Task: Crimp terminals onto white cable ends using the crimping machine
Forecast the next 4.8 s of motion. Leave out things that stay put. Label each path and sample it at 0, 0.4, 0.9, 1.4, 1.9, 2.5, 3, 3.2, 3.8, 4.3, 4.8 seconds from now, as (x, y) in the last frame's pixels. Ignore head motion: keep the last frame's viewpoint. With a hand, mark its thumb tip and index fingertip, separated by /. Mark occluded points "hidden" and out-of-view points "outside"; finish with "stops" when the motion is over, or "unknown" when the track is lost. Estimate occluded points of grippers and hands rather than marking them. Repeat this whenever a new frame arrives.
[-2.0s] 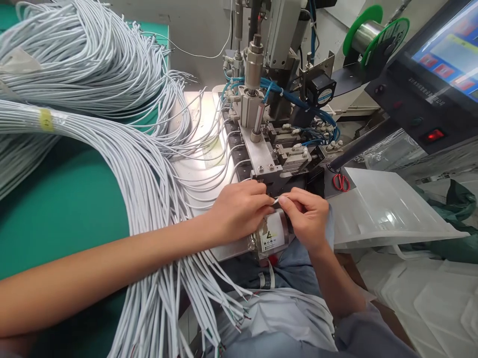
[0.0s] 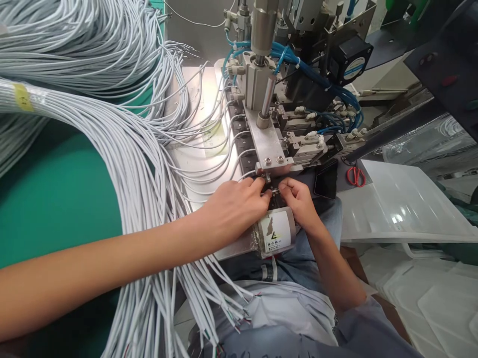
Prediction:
white cable: (270, 192) (262, 189) (258, 176) (248, 173) stops
white cable: hidden hidden (228, 270) (291, 224) (302, 208) (298, 207) (293, 209) (290, 205) (282, 194) (277, 190) (275, 190)
left hand: (253, 201)/(262, 197) (238, 197)/(242, 206) (248, 190)/(246, 199) (292, 226)/(292, 217) (285, 207)/(291, 205) (283, 212)/(288, 216) (283, 214)/(282, 218) (279, 209)/(277, 210) (268, 202)/(266, 206) (263, 198)/(269, 199) (257, 201)/(267, 196)
right hand: (278, 185)/(282, 196) (300, 190)/(296, 202) (239, 276)/(228, 271) (291, 229)/(303, 208) (322, 222)/(312, 214) (302, 213)/(296, 209) (298, 211)/(291, 210) (295, 209)/(291, 220) (290, 194)/(283, 204) (281, 187)/(280, 193) (279, 187)/(280, 195)

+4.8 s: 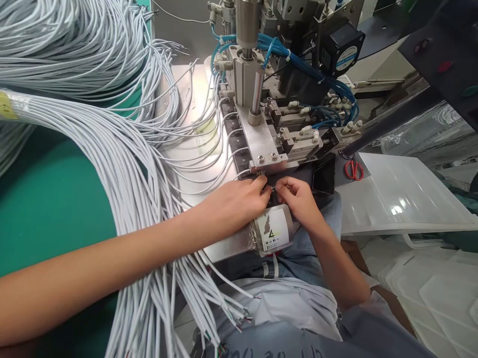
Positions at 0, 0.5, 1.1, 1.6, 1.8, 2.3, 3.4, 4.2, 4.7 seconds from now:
white cable: (271, 189) (270, 191) (245, 176) (240, 173) stops
white cable: hidden hidden hidden (214, 289) (233, 271) (295, 209) (288, 210) (271, 189) (271, 188)
left hand: (253, 201)/(263, 195) (257, 202)/(260, 199) (226, 189)/(236, 188) (275, 224)/(262, 227) (288, 230)/(270, 230) (277, 212)/(287, 215) (269, 211)/(273, 217) (259, 196)/(262, 196) (253, 202)/(265, 195)
right hand: (274, 186)/(277, 193) (269, 187)/(277, 196) (247, 275)/(245, 266) (234, 289)/(232, 299) (256, 262)/(252, 269) (308, 205)/(290, 207) (291, 207)/(290, 223) (276, 188)/(277, 194) (274, 186)/(276, 195)

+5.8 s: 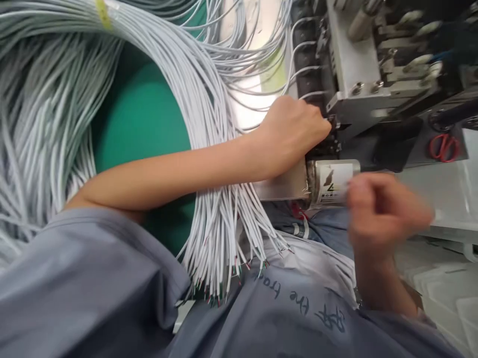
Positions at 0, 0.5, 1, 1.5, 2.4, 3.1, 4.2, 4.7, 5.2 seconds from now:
white cable: (329, 122) (313, 100) stops
white cable: hidden (305, 195) (367, 135) (362, 136) (355, 135) (336, 138) (334, 139) (333, 140) (326, 139)
left hand: (298, 132)/(298, 144) (350, 140)/(341, 149) (358, 134)/(355, 144) (353, 134)/(344, 149) (346, 140)/(339, 151) (323, 143)/(321, 153) (315, 145)/(323, 145) (312, 146)/(319, 145) (297, 142)/(294, 153)
right hand: (351, 178)/(340, 185) (317, 204)/(307, 201) (391, 132)/(382, 129) (373, 140)/(358, 149) (372, 128)/(355, 145) (346, 131)/(343, 144) (348, 127)/(344, 145) (343, 129)/(343, 145) (359, 130)/(356, 148)

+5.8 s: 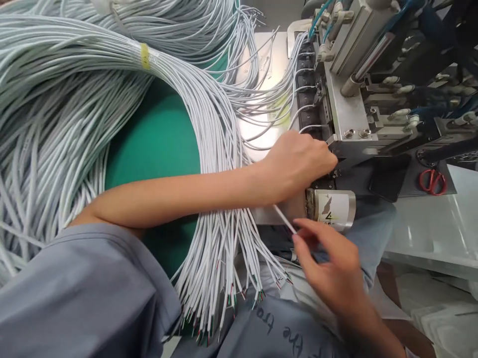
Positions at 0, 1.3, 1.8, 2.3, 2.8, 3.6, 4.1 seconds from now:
white cable: (330, 147) hidden hidden hidden (309, 146) stops
white cable: (288, 223) (365, 166) (364, 165) (356, 162) (348, 164) (337, 166) (338, 167)
left hand: (321, 164)/(313, 175) (352, 171)/(352, 180) (352, 167)/(352, 176) (344, 158)/(340, 162) (327, 170)/(329, 175) (315, 175)/(326, 172) (318, 175)/(325, 173)
right hand: (300, 234)/(296, 222) (375, 164)/(362, 175) (375, 162)/(361, 175) (364, 164)/(360, 182) (361, 165)/(349, 173) (343, 166)/(340, 173) (344, 163)/(343, 170)

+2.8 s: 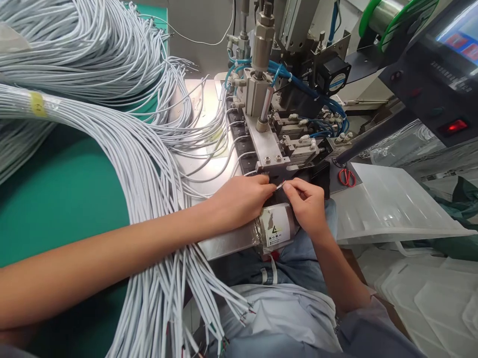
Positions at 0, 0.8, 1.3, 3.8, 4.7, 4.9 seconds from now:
white cable: (279, 186) (273, 189) (275, 189) hidden (252, 173) (252, 173)
left hand: (264, 194)/(269, 197) (258, 200)/(268, 195) (260, 199)/(268, 195) (302, 235)/(300, 226) (283, 197)/(291, 202) (283, 200)/(288, 203)
right hand: (286, 186)/(281, 194) (277, 187)/(278, 193) (277, 185)/(279, 191) (248, 246)/(238, 237) (294, 193)/(300, 179) (294, 190)/(295, 184)

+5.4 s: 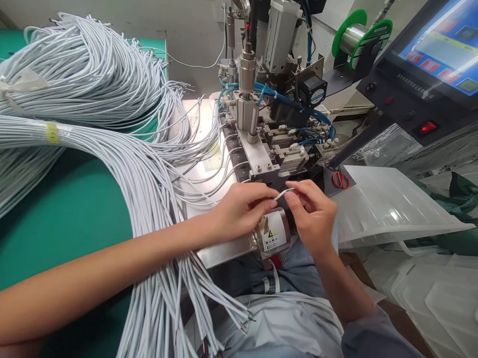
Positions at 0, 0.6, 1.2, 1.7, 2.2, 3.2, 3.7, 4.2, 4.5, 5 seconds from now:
white cable: (282, 194) (280, 203) (276, 200) (269, 196) (269, 194) (252, 198) (255, 181) hidden hidden hidden
white cable: hidden hidden hidden hidden hidden hidden (190, 261) (253, 245) (294, 235) (288, 207)
left hand: (275, 202)/(281, 204) (275, 207)/(279, 215) (268, 203)/(272, 210) (257, 202)/(257, 207) (254, 205)/(264, 197) (233, 200)/(239, 202) (239, 191)/(244, 196) (297, 240)/(292, 238) (293, 241)/(295, 226) (282, 211)/(289, 215)
right hand: (288, 195)/(281, 191) (281, 203)/(274, 205) (279, 196)/(276, 206) (276, 192)/(275, 200) (272, 192)/(276, 200) (298, 221)/(295, 235) (191, 252)/(196, 266) (224, 272)/(218, 265) (283, 238)/(288, 234) (288, 208)/(286, 208)

